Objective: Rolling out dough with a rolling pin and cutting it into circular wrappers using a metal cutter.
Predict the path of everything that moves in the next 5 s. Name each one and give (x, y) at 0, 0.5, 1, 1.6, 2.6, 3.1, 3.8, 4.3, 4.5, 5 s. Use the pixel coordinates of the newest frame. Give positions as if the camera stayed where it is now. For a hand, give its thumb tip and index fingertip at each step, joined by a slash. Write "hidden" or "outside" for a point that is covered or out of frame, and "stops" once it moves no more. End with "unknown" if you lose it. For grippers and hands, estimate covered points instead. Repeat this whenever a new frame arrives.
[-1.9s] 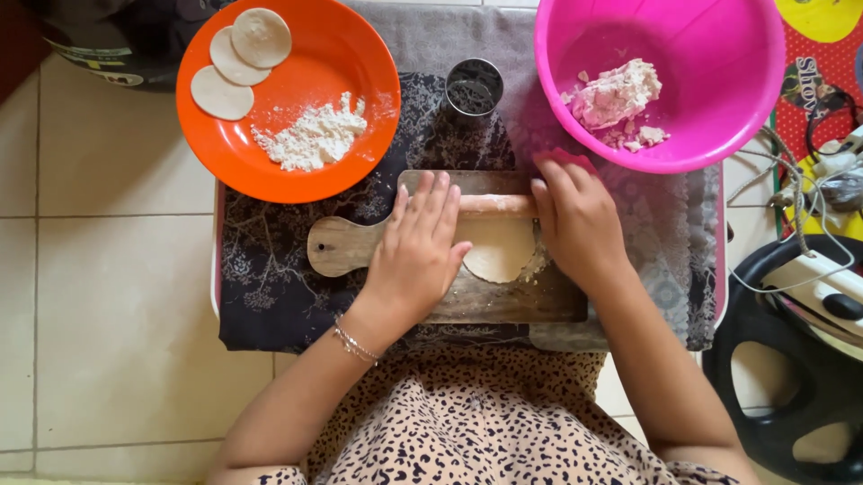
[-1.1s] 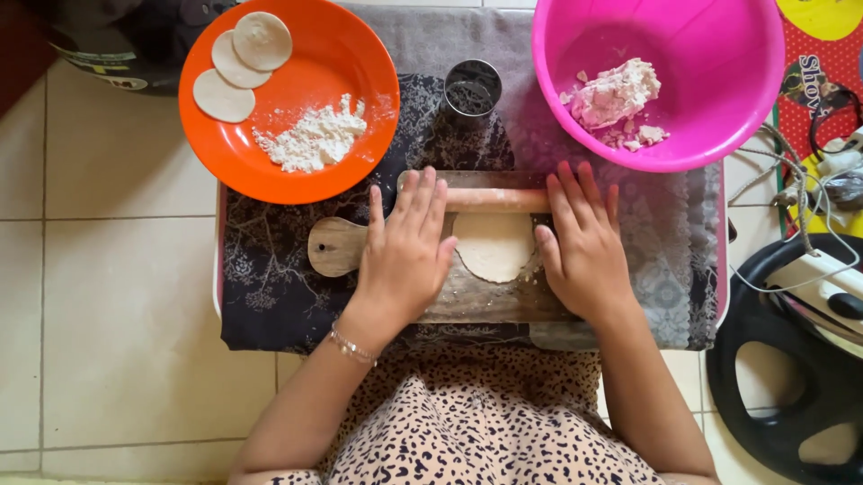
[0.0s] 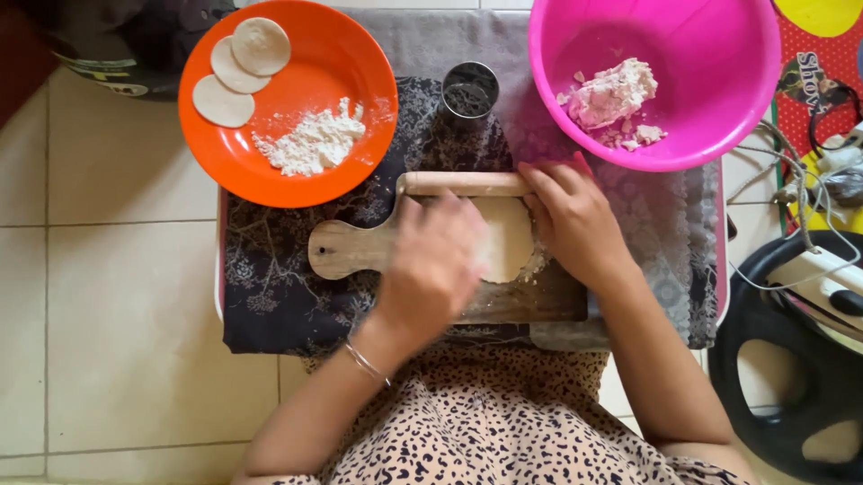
wooden rolling pin: (480, 185) (587, 196) (599, 185) (594, 197) stops
flat round dough wrapper: (499, 240) (492, 233) (494, 231) (487, 227) (467, 235) (472, 225) (459, 268) (454, 258) (457, 266) (429, 302)
left hand: (488, 259)/(486, 222) (510, 281)/(508, 259) (514, 269)/(505, 264) (489, 282)/(483, 240) (469, 257)/(459, 248) (467, 234)/(454, 233) (454, 230)/(435, 222) (441, 251)/(428, 225) (441, 270)/(430, 246) (413, 301)/(406, 260)
right hand: (527, 195)/(517, 166) (608, 234)/(622, 212) (586, 246)/(600, 212) (502, 248)/(504, 243) (492, 223)/(486, 222) (495, 211)/(484, 194) (466, 250)/(463, 250) (483, 226)/(478, 204) (484, 237)/(459, 209) (479, 234)/(452, 206)

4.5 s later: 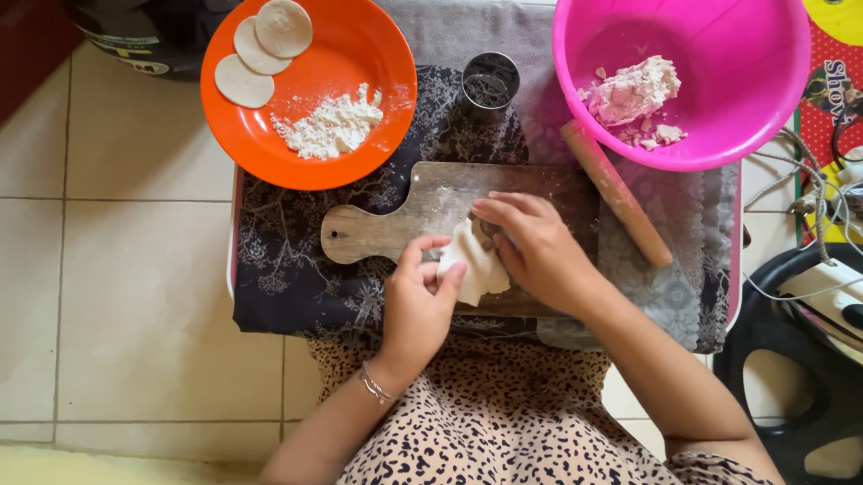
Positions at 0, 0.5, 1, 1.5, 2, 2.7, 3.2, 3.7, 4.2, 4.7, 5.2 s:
flat round dough wrapper: (473, 263) (445, 296) (398, 260) (412, 255) (482, 249) (451, 233) (530, 253) (535, 263) (507, 226) (490, 238) (489, 241)
left hand: (457, 266)/(447, 241) (429, 295)/(425, 254) (382, 254)/(378, 226) (397, 248)/(395, 221) (479, 258)/(481, 221) (455, 234)/(460, 208) (530, 242)/(545, 221) (531, 245)/(540, 214) (485, 234)/(504, 188) (472, 255)/(478, 206) (472, 199)/(454, 194)
right hand: (501, 235)/(478, 206) (497, 232)/(472, 202) (468, 247)/(466, 221) (474, 252)/(470, 243) (658, 111)/(658, 100) (488, 258)/(493, 257) (667, 117)/(682, 84) (586, 204)/(520, 247) (526, 217)/(530, 164) (529, 235)/(522, 170) (468, 123)/(501, 40)

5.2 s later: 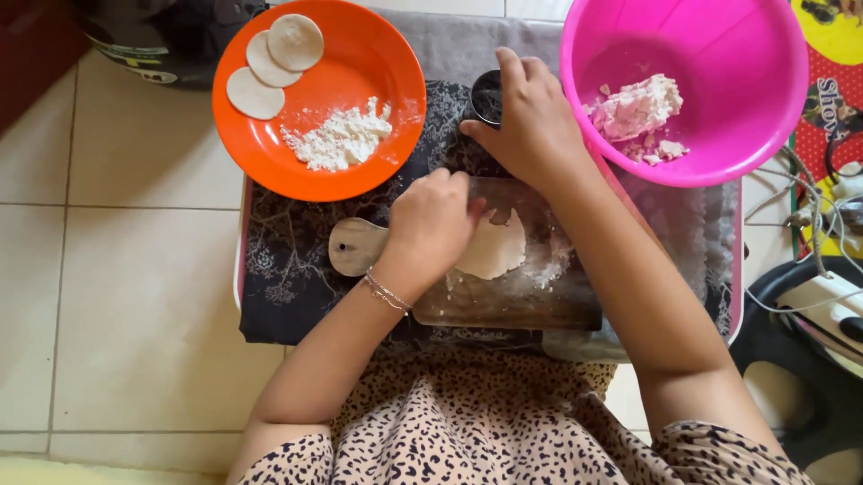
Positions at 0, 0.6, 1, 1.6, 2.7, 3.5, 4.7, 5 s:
round metal cutter: (491, 100) (554, 145) (497, 241) (487, 240) (481, 239) (479, 246) (572, 232) (568, 229)
left hand: (475, 202)/(457, 197) (487, 205)/(501, 181) (456, 265)/(477, 206) (447, 262)/(472, 214) (460, 249)/(469, 216) (463, 252)/(447, 252) (450, 225)/(461, 201) (467, 216)/(470, 205)
right hand: (472, 127)/(506, 48) (547, 175)/(585, 99) (504, 289)/(504, 197) (496, 284)/(491, 200) (479, 274)/(478, 201) (465, 277)/(472, 205) (552, 251)/(582, 180) (542, 247)/(580, 185)

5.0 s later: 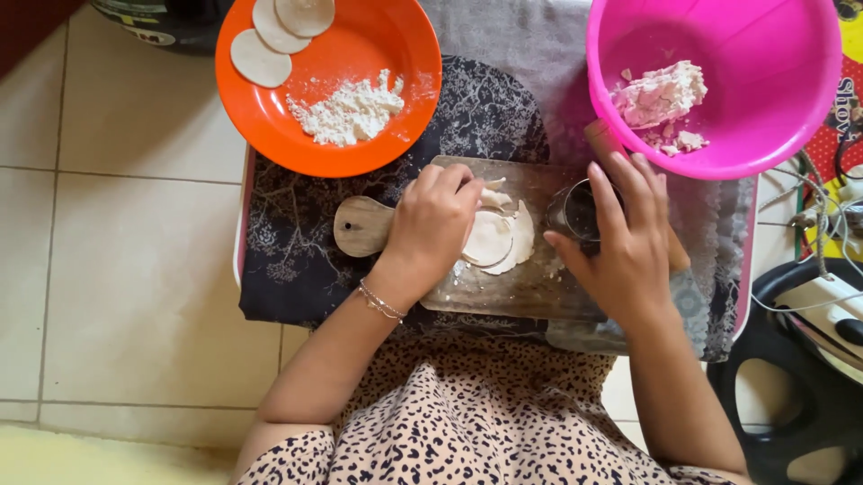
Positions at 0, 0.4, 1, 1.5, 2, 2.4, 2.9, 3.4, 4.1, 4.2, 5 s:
round metal cutter: (580, 213) (590, 203) (590, 203) (590, 203) (590, 203) (590, 203) (590, 203) (590, 203) (590, 203) (590, 203) (591, 184)
flat round dough wrapper: (488, 238) (496, 239) (493, 237) (490, 236) (492, 254) (491, 241) (333, 28) (346, 2) (341, 15) stops
dough trimmings: (516, 226) (515, 214) (532, 199) (525, 198) (525, 198) (525, 198) (525, 198) (525, 198) (525, 198) (525, 198) (536, 241)
left hand: (472, 196)/(477, 184) (496, 208)/(496, 203) (510, 263)/(494, 201) (488, 254)/(478, 202) (487, 249)/(486, 232) (477, 240)/(483, 217) (329, 3)/outside outside outside (317, 80)/(315, 70) (526, 230)/(530, 231)
right hand: (550, 230)/(595, 166) (509, 265)/(530, 207) (530, 250)/(521, 233) (546, 223)/(553, 194) (518, 256)/(531, 222) (536, 265)/(542, 239) (564, 262)/(562, 240) (602, 282)/(599, 261) (811, 311)/(794, 275) (810, 330)/(794, 295) (567, 212)/(585, 203)

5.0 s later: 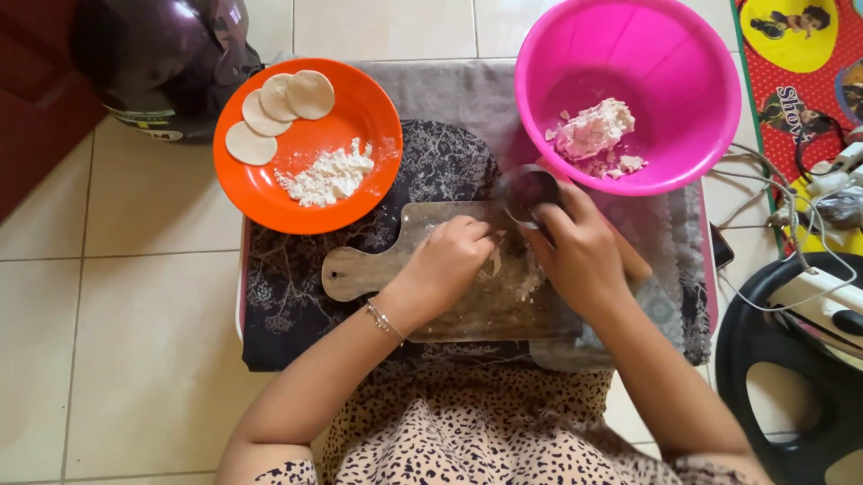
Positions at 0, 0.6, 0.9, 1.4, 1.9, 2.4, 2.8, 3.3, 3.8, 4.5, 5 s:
round metal cutter: (530, 195) (487, 133) stops
dough trimmings: (495, 253) (513, 247) (516, 228) stops
large crumbly dough lump: (593, 131) (593, 131) (593, 131) (578, 136) (581, 133) (584, 130) (579, 137) (585, 137) (584, 142) stops
left hand: (488, 246)/(492, 246) (499, 245)/(508, 236) (478, 263)/(500, 228) (386, 261)/(384, 253) (384, 261)/(383, 256) (384, 262)/(381, 256) (383, 262)/(380, 256) (386, 261)/(385, 254) stops
right hand: (521, 224)/(534, 213) (524, 199)/(523, 183) (689, 160)/(701, 149) (607, 141)/(571, 119) (600, 138)/(586, 126) (617, 115)/(614, 103) (597, 155)/(600, 103) (615, 140)/(604, 109) (619, 139)/(611, 106) (621, 124)/(602, 110) (610, 122)/(602, 114)

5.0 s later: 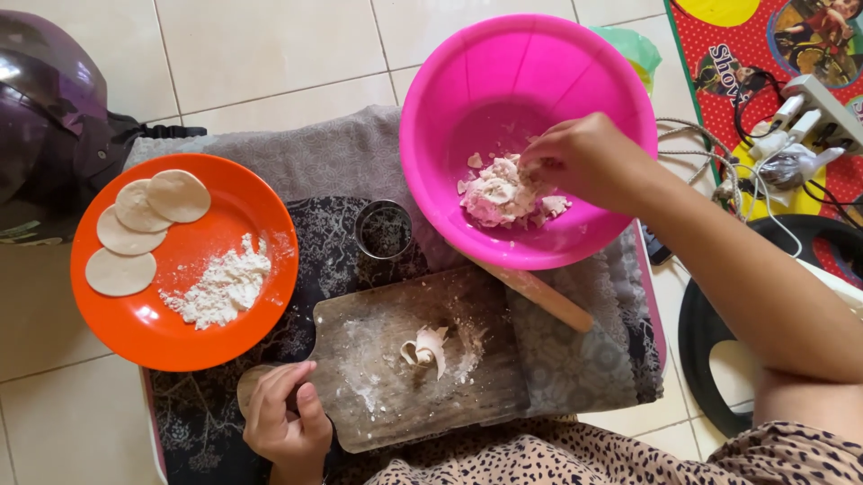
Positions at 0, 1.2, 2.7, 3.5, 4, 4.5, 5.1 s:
dough trimmings: (426, 349) (426, 349) (420, 346) (437, 356) (436, 348) (433, 355) (463, 313)
large crumbly dough lump: (502, 191) (534, 199) (547, 209) stops
left hand: (306, 378)/(306, 368) (304, 376)/(305, 363) (306, 381)/(305, 367) (287, 399)/(296, 373) (282, 402)/(293, 371) stops
right hand: (532, 169)/(522, 161) (578, 190)/(558, 170) (425, 341)/(419, 327) (439, 345)/(446, 335) (443, 356)/(437, 349) (444, 383)/(414, 346) (480, 278)/(436, 294)

